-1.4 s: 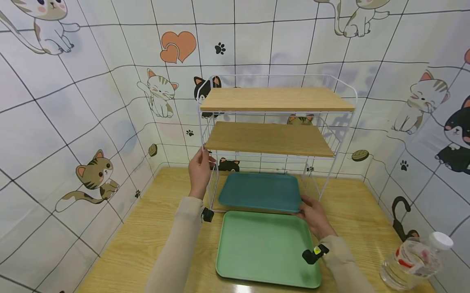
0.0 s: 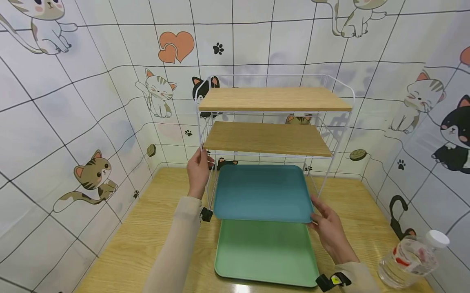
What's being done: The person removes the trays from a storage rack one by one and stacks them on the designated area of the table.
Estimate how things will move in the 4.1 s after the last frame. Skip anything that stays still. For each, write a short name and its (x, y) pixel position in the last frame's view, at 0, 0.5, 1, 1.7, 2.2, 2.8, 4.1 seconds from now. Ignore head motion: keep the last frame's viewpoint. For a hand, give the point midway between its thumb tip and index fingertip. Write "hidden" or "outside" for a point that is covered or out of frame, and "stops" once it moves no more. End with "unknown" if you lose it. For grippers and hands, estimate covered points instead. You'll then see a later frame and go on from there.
teal blue tray: (263, 191) (266, 201) (268, 213) (265, 228) (261, 235) (262, 239) (266, 246)
right hand: (315, 204) (321, 216) (323, 231) (318, 246) (313, 251) (314, 257) (322, 266)

